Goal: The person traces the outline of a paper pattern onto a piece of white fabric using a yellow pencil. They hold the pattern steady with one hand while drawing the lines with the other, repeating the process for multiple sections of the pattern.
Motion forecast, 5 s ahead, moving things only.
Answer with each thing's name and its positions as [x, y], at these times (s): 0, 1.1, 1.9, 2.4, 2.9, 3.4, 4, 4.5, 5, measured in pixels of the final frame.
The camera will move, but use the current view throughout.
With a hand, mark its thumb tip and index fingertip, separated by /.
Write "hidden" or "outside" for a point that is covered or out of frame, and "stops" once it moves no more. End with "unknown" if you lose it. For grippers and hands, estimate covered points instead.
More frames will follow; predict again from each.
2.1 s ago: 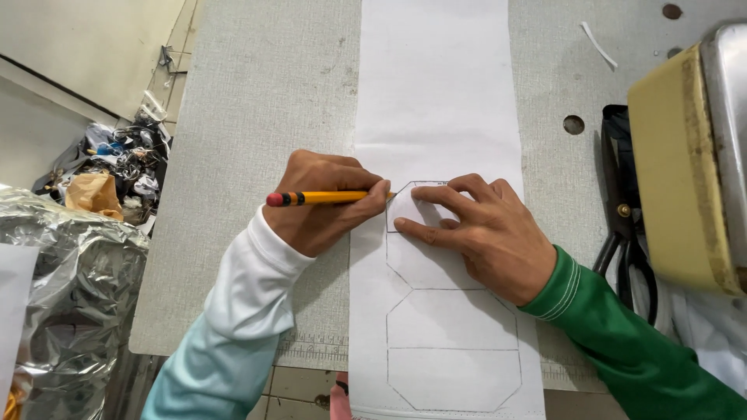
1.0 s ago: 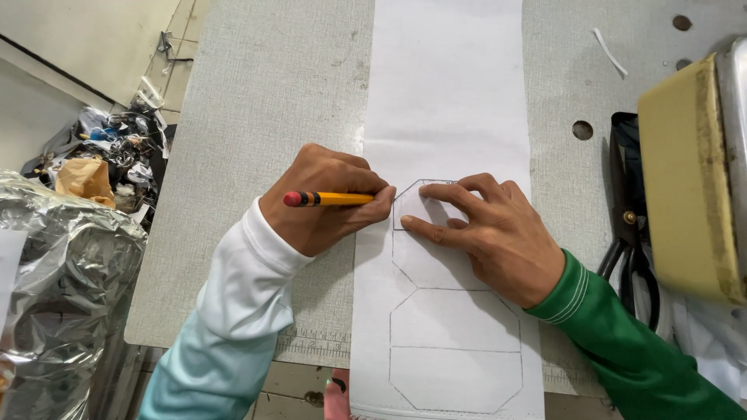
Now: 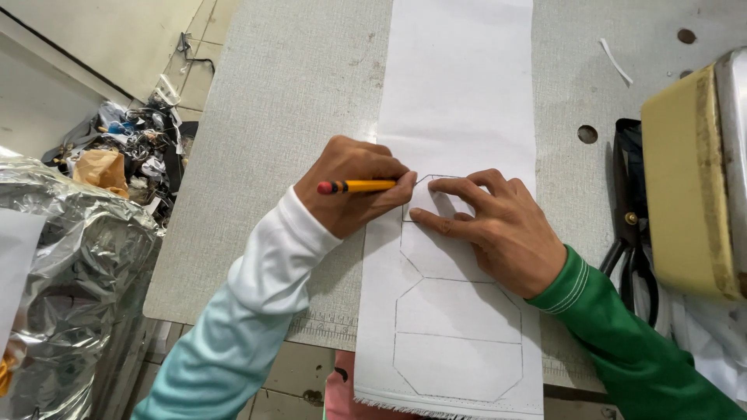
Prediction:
yellow pencil: [365, 186] [364, 265] [371, 288] [367, 156] [368, 143] [348, 105] [381, 126] [387, 131] [377, 134]
paper pattern piece: [461, 201] [461, 201] [461, 201] [467, 196] [520, 184] [512, 158] [495, 143] [484, 150] [473, 152]
left hand: [416, 173]/[385, 199] [403, 211]/[396, 220] [404, 228]/[390, 252] [422, 127]/[417, 112] [414, 135]/[413, 98] [394, 99]/[389, 53] [420, 129]/[426, 79] [428, 131]/[435, 82] [416, 133]/[425, 85]
right hand: [475, 217]/[415, 213] [474, 217]/[414, 212] [477, 216]/[417, 213] [472, 208]/[418, 205] [537, 167]/[509, 146] [521, 162]/[543, 155] [480, 179]/[507, 135] [467, 205]/[483, 145] [460, 208]/[475, 153]

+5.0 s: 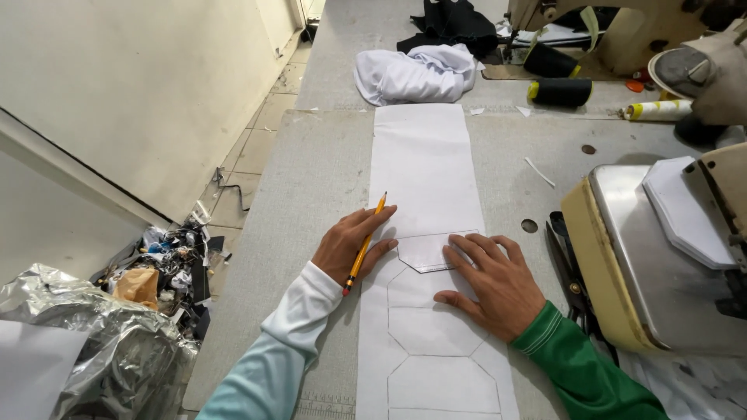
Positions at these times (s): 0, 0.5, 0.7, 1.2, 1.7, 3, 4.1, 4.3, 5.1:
yellow pencil: [365, 244] [384, 240] [386, 248] [384, 253] [387, 258] [391, 275] stops
paper pattern piece: [440, 251] [430, 253] [430, 263] [439, 279] stops
long white fabric strip: [427, 249] [423, 253] [426, 261] [431, 277] [434, 284] stops
left hand: [395, 241]/[397, 207] [414, 246]/[414, 209] [414, 253]/[417, 215] [415, 263]/[418, 219] [418, 271]/[420, 226] [412, 281]/[430, 248] stops
right hand: [436, 296]/[442, 251] [436, 300]/[435, 245] [441, 301]/[437, 260] [456, 287]/[449, 256] [470, 279]/[465, 263] [458, 291]/[457, 260] stops

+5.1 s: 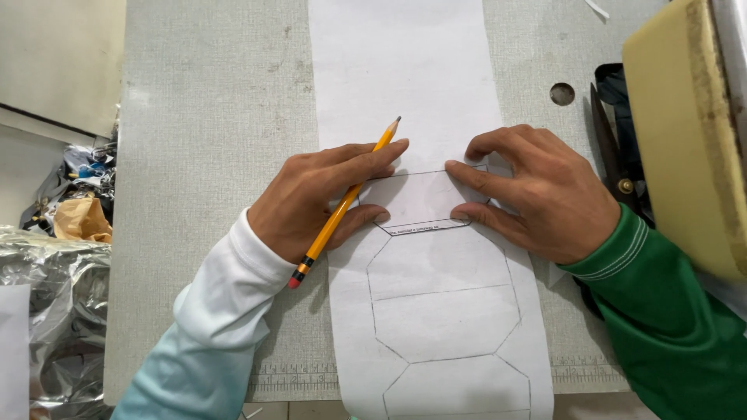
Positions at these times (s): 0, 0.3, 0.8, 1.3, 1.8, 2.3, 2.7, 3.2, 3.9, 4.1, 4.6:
yellow pencil: [347, 201] [347, 203] [349, 207] [348, 207] [347, 207] [349, 207] [351, 209] [367, 230] [406, 262] [443, 241] [480, 245]
left hand: [389, 211]/[402, 149] [391, 213]/[403, 151] [385, 209]/[403, 157] [386, 207]/[404, 158] [387, 209]/[403, 159] [386, 207]/[404, 158] [384, 208]/[405, 161] [385, 204]/[434, 183] [420, 219]/[476, 210] [393, 217]/[446, 193] [399, 220]/[455, 199]
right hand: [454, 212]/[452, 166] [455, 213]/[454, 168] [454, 214]/[451, 170] [454, 214]/[450, 170] [455, 213]/[452, 172] [455, 213]/[452, 170] [455, 213]/[452, 170] [453, 211]/[452, 170] [462, 193]/[460, 193] [488, 183]/[485, 171] [511, 211]/[505, 212]

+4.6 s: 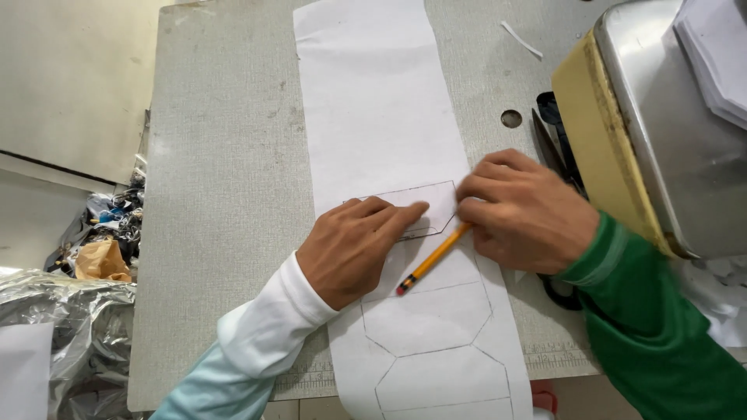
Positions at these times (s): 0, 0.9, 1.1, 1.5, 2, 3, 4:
yellow pencil: [447, 246] [462, 236] [463, 234] [463, 234] [465, 228] [426, 151] [404, 157]
left hand: [376, 228]/[420, 207] [448, 269]/[429, 227] [473, 276]/[432, 216] [483, 284]/[437, 213] [483, 284]/[441, 212] [481, 283]/[440, 212] [471, 279]/[431, 223]
right hand: [471, 215]/[464, 216] [461, 211]/[437, 201] [459, 209]/[436, 201] [460, 210]/[432, 198] [465, 204]/[437, 197] [369, 175]/[377, 169] [361, 188]/[361, 178]

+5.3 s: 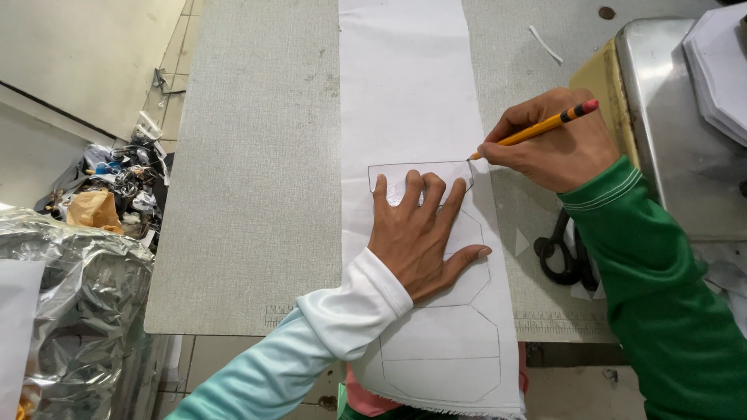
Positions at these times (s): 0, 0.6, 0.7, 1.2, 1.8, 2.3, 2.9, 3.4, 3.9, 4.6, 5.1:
yellow pencil: [532, 131] [442, 131] [437, 133] [437, 135] [438, 135] [491, 128] [539, 140] [550, 145] [491, 181] [490, 185] [554, 178]
left hand: [489, 249]/[457, 181] [485, 247]/[451, 178] [485, 246]/[451, 179] [485, 248]/[453, 179] [485, 247]/[453, 179] [485, 249]/[454, 179] [492, 249]/[460, 181] [492, 246]/[462, 178] [479, 228]/[459, 180] [427, 183]/[457, 177] [415, 188]/[465, 174]
right hand: [479, 145]/[489, 151] [391, 149]/[396, 148] [386, 151]/[392, 149] [387, 152]/[393, 152] [387, 151]/[392, 151] [433, 143]/[444, 148] [486, 146]/[496, 158] [487, 128]/[489, 113] [468, 167]/[455, 162] [467, 169]/[456, 162] [519, 146]/[500, 126]

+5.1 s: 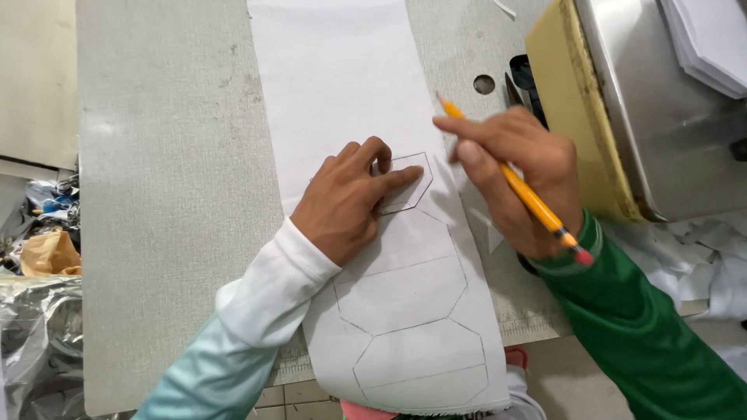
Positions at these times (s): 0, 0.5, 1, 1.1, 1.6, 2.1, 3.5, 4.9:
yellow pencil: [511, 177] [492, 205] [493, 214] [497, 224] [485, 204] [494, 225] [510, 144] [520, 120]
left hand: [366, 197]/[418, 173] [367, 188]/[419, 174] [368, 185]/[418, 172] [367, 187]/[419, 172] [370, 185]/[420, 170] [366, 188]/[419, 175] [396, 189]/[419, 183] [397, 189]/[422, 178]
right hand: [466, 146]/[441, 122] [453, 182]/[457, 170] [454, 188]/[456, 182] [455, 197]/[456, 192] [448, 177]/[451, 174] [454, 196]/[456, 192] [448, 167]/[451, 173] [455, 146]/[459, 153]

